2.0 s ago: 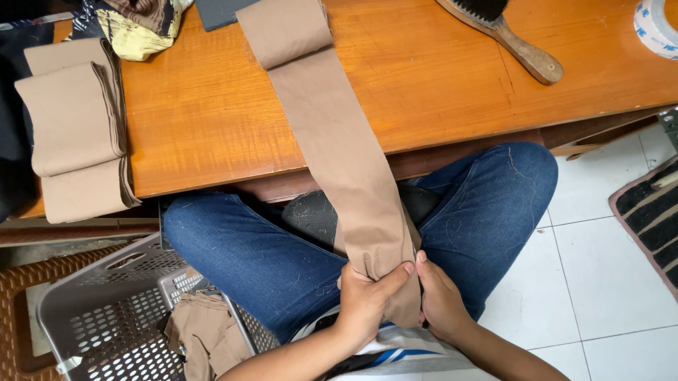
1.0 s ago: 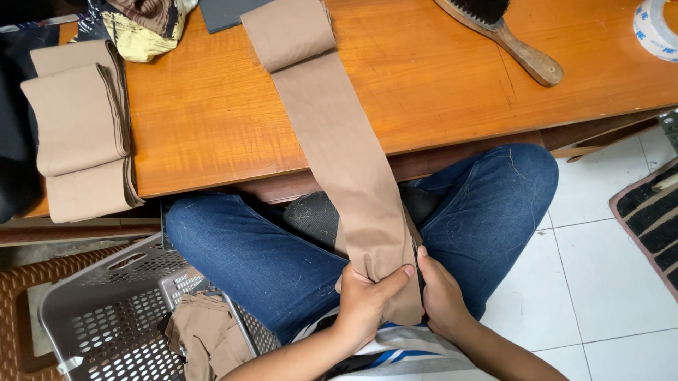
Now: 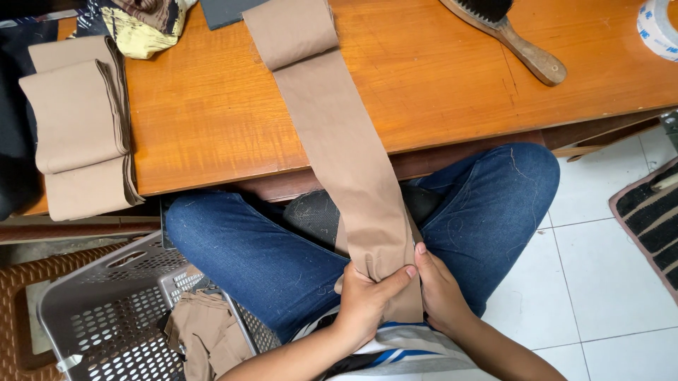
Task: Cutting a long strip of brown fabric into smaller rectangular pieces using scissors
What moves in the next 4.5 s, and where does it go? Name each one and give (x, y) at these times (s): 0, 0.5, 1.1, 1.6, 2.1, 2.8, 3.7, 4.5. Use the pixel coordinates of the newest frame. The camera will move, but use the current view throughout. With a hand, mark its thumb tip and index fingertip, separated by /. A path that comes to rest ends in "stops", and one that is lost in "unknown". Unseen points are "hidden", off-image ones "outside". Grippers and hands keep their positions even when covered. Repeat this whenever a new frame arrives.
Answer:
left hand: (412, 268)/(405, 253) (378, 261)/(389, 253) (372, 241)/(363, 220) (396, 250)/(390, 230) (404, 253)/(393, 242) stops
right hand: (420, 244)/(391, 243) (400, 273)/(387, 255) (401, 277)/(411, 283) (419, 266)/(394, 252) (421, 258)/(397, 255) (420, 255)/(395, 255) (418, 255)/(391, 254) (415, 254)/(387, 255)

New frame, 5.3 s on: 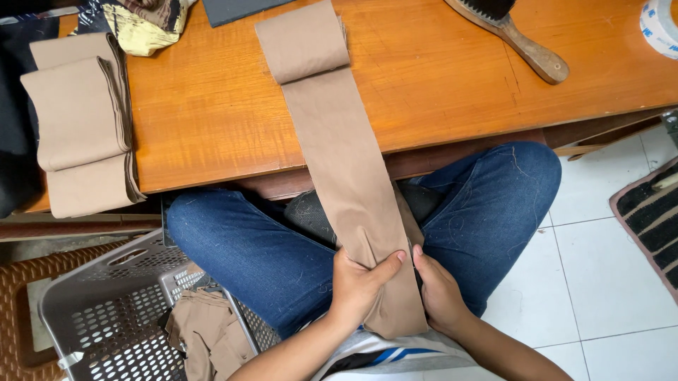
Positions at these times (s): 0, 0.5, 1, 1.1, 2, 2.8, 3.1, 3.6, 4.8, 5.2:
left hand: (402, 253)/(389, 244) (400, 254)/(389, 245) (399, 255)/(387, 244) (399, 256)/(386, 245) (397, 258)/(380, 244) (395, 258)/(382, 245) (396, 258)/(383, 245) (397, 259)/(384, 243) (393, 238)/(380, 221) (394, 240)/(382, 224)
right hand: (417, 248)/(390, 249) (415, 248)/(386, 249) (415, 248)/(391, 246) (415, 247)/(392, 248) (409, 241)/(400, 267) (407, 240)/(380, 241) (408, 240)/(379, 241) (407, 240)/(376, 240) (410, 247)/(394, 237) (412, 245)/(395, 237)

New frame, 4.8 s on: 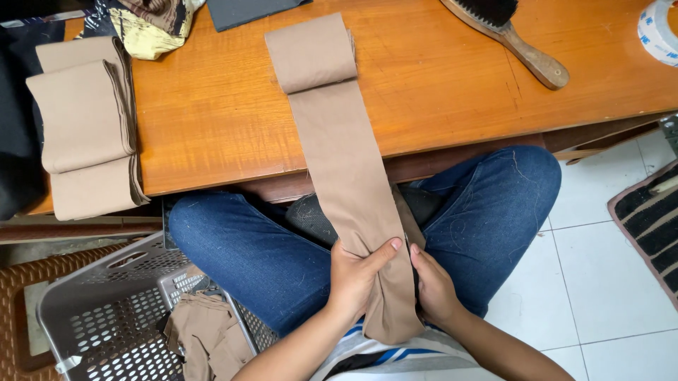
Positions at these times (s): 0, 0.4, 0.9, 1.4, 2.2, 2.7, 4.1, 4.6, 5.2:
long brown fabric strip: (347, 176) (348, 175) (350, 176) (349, 177) (349, 178) (349, 178) (350, 181) (350, 182) (352, 193)
right hand: (414, 249)/(396, 240) (416, 248)/(398, 240) (415, 246)/(393, 238) (413, 245)/(391, 240) (413, 246)/(406, 269) (412, 246)/(390, 241) (413, 242)/(392, 238) (413, 240)/(388, 240) (421, 252)/(391, 245)

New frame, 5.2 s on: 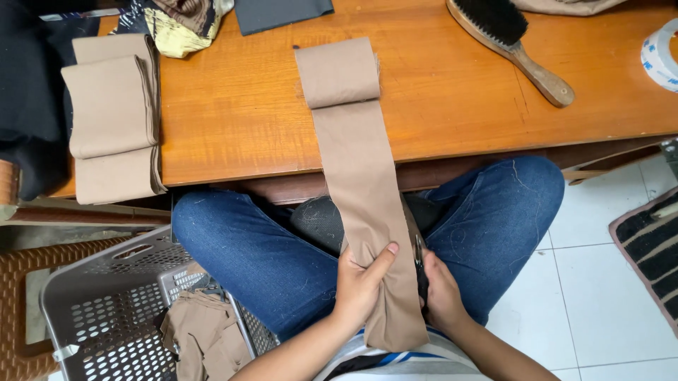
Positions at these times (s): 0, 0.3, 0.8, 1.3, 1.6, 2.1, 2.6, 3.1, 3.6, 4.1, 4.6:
left hand: (394, 246)/(390, 235) (382, 242)/(375, 228) (401, 246)/(395, 226) (406, 250)/(399, 234) (405, 247)/(398, 232) (410, 256)/(400, 249) (409, 255)/(397, 248) (410, 255)/(397, 247) (410, 254)/(398, 247) (407, 254)/(392, 246) (405, 254)/(390, 248)
right hand: (426, 255)/(397, 248) (403, 275)/(392, 255) (410, 280)/(399, 260) (423, 257)/(403, 265) (425, 257)/(411, 277) (424, 258)/(416, 285) (424, 255)/(410, 278) (423, 253)/(408, 276) (423, 254)/(396, 252) (425, 255)/(417, 280) (423, 250)/(416, 279)

